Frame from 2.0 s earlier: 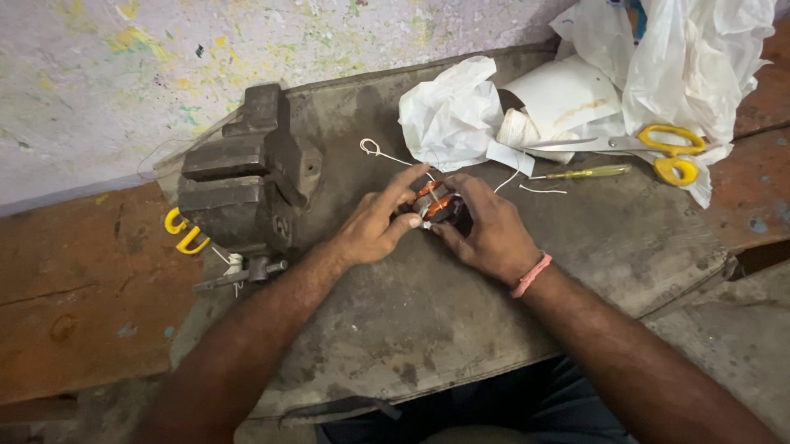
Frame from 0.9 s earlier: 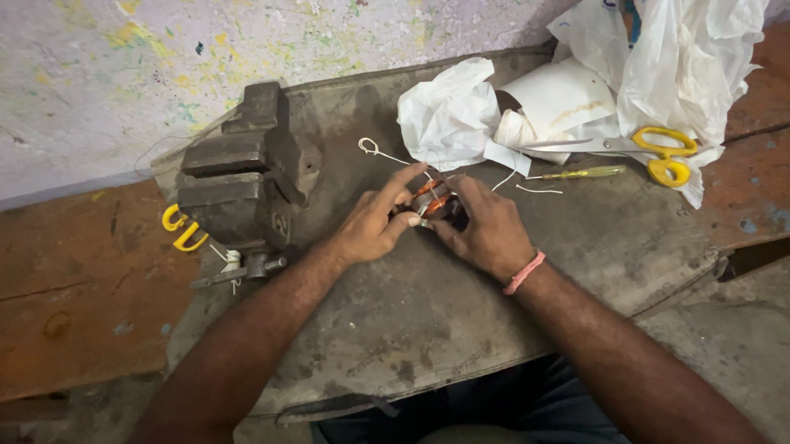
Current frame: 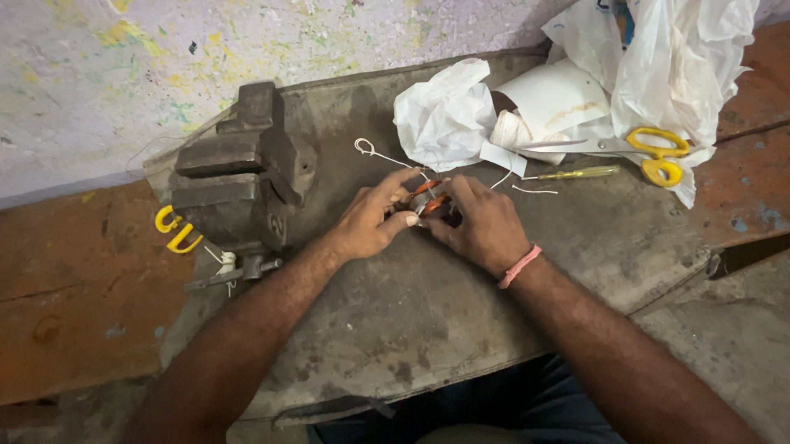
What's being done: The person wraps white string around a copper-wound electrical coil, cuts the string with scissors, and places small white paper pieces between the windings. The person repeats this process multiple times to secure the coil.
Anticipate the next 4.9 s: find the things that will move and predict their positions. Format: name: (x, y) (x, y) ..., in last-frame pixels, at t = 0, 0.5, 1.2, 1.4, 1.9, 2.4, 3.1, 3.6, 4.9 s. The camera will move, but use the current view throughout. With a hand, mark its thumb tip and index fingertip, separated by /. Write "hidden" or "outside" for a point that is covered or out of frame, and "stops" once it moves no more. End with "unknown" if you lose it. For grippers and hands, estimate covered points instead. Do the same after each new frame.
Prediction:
copper-wound coil tied with white string: (431, 200) (436, 201) (435, 201) (434, 199) (439, 198) (448, 192) stops
yellow-green handled screwdriver: (575, 173) (575, 173) (575, 173) (575, 173) (575, 173) (545, 189) (503, 213) (485, 204) (476, 199)
left hand: (413, 216)/(417, 170) (416, 215)/(415, 155) (416, 218)/(419, 176) (416, 219)/(416, 184) (418, 219)/(415, 152) (429, 197)/(426, 140) (448, 190)/(443, 143) (439, 211)/(443, 148) (440, 213)/(447, 166)
right hand: (425, 224)/(444, 189) (430, 222)/(446, 179) (430, 221)/(448, 174) (428, 225)/(453, 175) (435, 223)/(454, 172) (572, 178)/(566, 169) (533, 240)/(510, 210) (493, 210)/(486, 202) (493, 221)/(474, 204)

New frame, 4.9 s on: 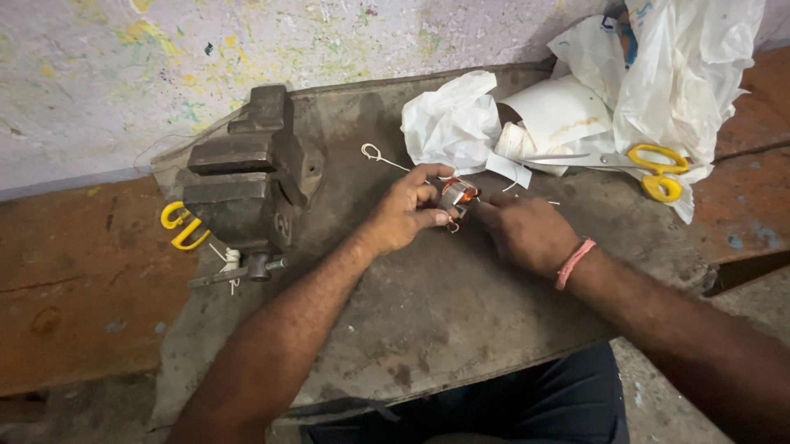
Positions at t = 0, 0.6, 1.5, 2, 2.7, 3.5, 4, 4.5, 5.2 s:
yellow-green handled screwdriver: (479, 207) (474, 213) (476, 215) (476, 213) (468, 211) (472, 216) (469, 212) (539, 204) (565, 212)
left hand: (443, 219)/(451, 174) (442, 214)/(447, 176) (445, 206)/(448, 170) (447, 209)/(451, 175) (447, 212)/(450, 181) (448, 215)/(456, 179) (445, 210)/(450, 178) (435, 201)/(435, 160) (433, 190)/(429, 158)
right hand: (495, 229)/(477, 212) (496, 248)/(478, 223) (488, 237)/(474, 216) (490, 232)/(469, 211) (490, 241)/(470, 222) (492, 239)/(464, 218) (488, 241)/(465, 220) (537, 226)/(533, 197) (451, 234)/(447, 211)

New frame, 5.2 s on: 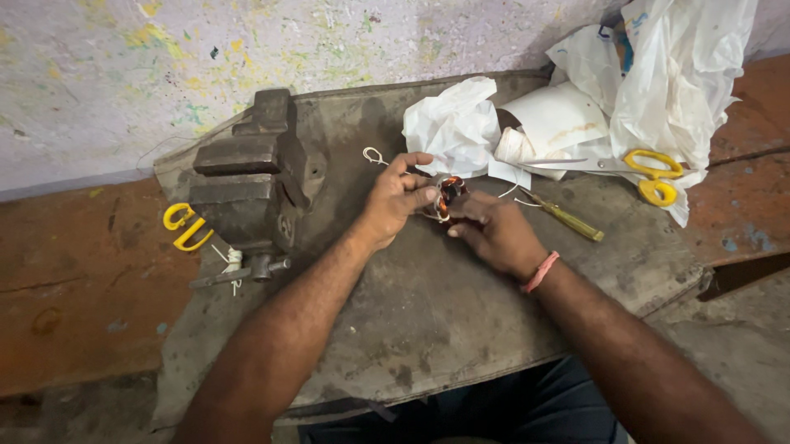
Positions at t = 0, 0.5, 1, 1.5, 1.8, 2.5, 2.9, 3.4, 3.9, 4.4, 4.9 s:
copper-wound coil tied with white string: (448, 197) (449, 196) (447, 187) (451, 187) (453, 191) (466, 187) (454, 192) (455, 193) (454, 195) (453, 195) (461, 192)
left hand: (434, 193)/(430, 160) (435, 193)/(431, 159) (445, 204)/(434, 184) (452, 209)/(439, 204) (458, 211)/(450, 194) (387, 155)/(405, 159) (453, 214)/(448, 207) (452, 220)/(445, 204) (446, 218)/(440, 206) (449, 219)/(443, 208) (458, 217)/(446, 205)
right hand: (452, 236)/(448, 213) (450, 232)/(451, 218) (455, 219)/(456, 208) (457, 219)/(457, 210) (454, 224)/(459, 207) (461, 218)/(470, 207) (455, 224)/(468, 211) (466, 221)/(464, 217) (462, 224)/(465, 222) (463, 224)/(471, 216) (465, 211)/(469, 213)

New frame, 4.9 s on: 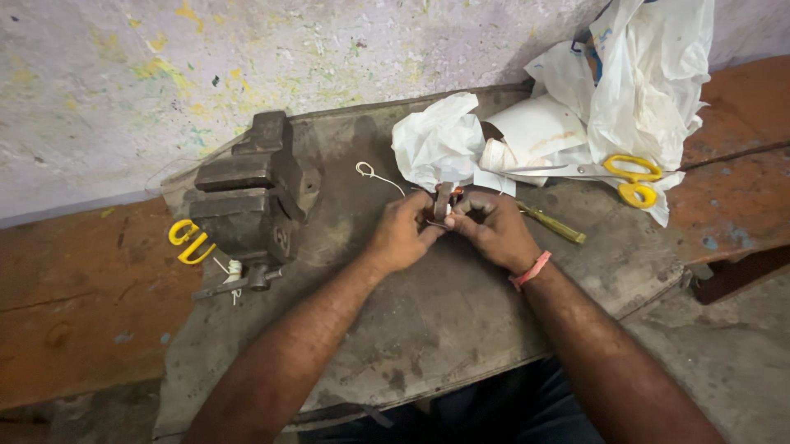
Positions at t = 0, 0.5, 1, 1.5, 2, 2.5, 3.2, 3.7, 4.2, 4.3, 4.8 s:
left hand: (443, 227)/(431, 215) (437, 217)/(431, 216) (436, 215)/(428, 218) (435, 208)/(427, 215) (434, 208)/(431, 210) (431, 212)/(429, 212) (437, 213)/(432, 215) (439, 212)/(436, 209) (442, 218)/(431, 207) (441, 218)/(433, 206) (436, 214)/(431, 209)

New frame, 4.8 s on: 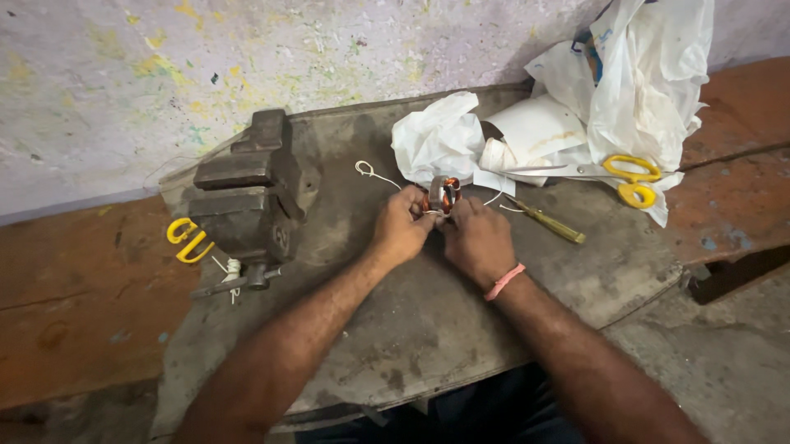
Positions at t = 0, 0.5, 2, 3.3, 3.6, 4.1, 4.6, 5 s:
copper-wound coil tied with white string: (442, 195) (441, 201) (436, 215) (429, 215) (426, 215) (420, 211) (445, 231) (429, 243)
yellow-green handled screwdriver: (544, 218) (544, 218) (460, 230) (451, 229) (518, 208) (515, 214) (522, 216) (522, 217)
left hand: (435, 213)/(430, 208) (432, 225)/(430, 212) (421, 220)/(427, 185) (414, 217)/(420, 181) (409, 206)/(415, 175) (403, 181)/(408, 181) (452, 263)/(477, 226) (418, 272)/(435, 228)
right hand: (443, 223)/(453, 214) (442, 227)/(450, 214) (463, 240)/(449, 223) (459, 254)/(445, 231) (524, 229)/(513, 205) (515, 226)/(521, 207) stops

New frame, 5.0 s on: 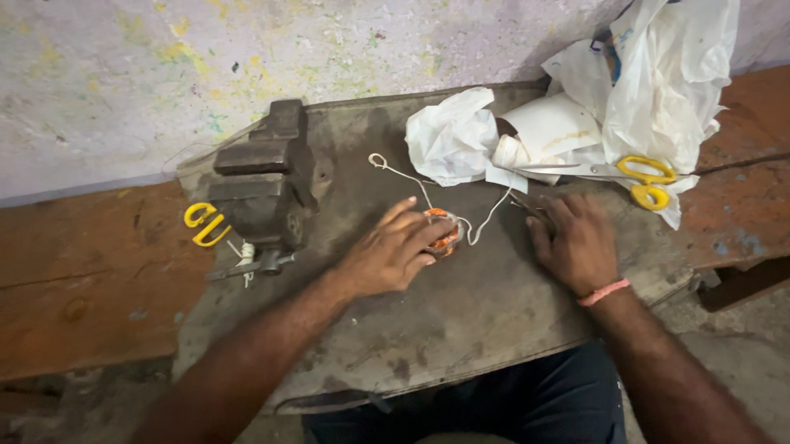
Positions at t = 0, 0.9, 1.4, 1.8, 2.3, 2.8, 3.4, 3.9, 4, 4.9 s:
copper-wound coil tied with white string: (442, 233) (437, 231) (431, 228) (431, 229) (432, 227) (440, 222) (438, 205) (427, 210) (433, 214) (437, 207)
left hand: (429, 262)/(448, 219) (429, 221)/(422, 215) (428, 216)/(425, 209) (418, 208)/(422, 204) (419, 218)/(423, 207) (406, 217)/(421, 206) (426, 232)/(432, 174) (403, 230)/(413, 173) (403, 217)/(416, 183) (432, 205)/(437, 206)
right hand: (532, 221)/(539, 204) (461, 221)/(463, 209) (444, 226)/(450, 204) (446, 222)/(455, 211) (440, 227)/(454, 211) (442, 242)/(446, 184) (453, 197)/(455, 190) (446, 221)/(439, 187) (453, 211)/(444, 187) (450, 222)/(447, 182)

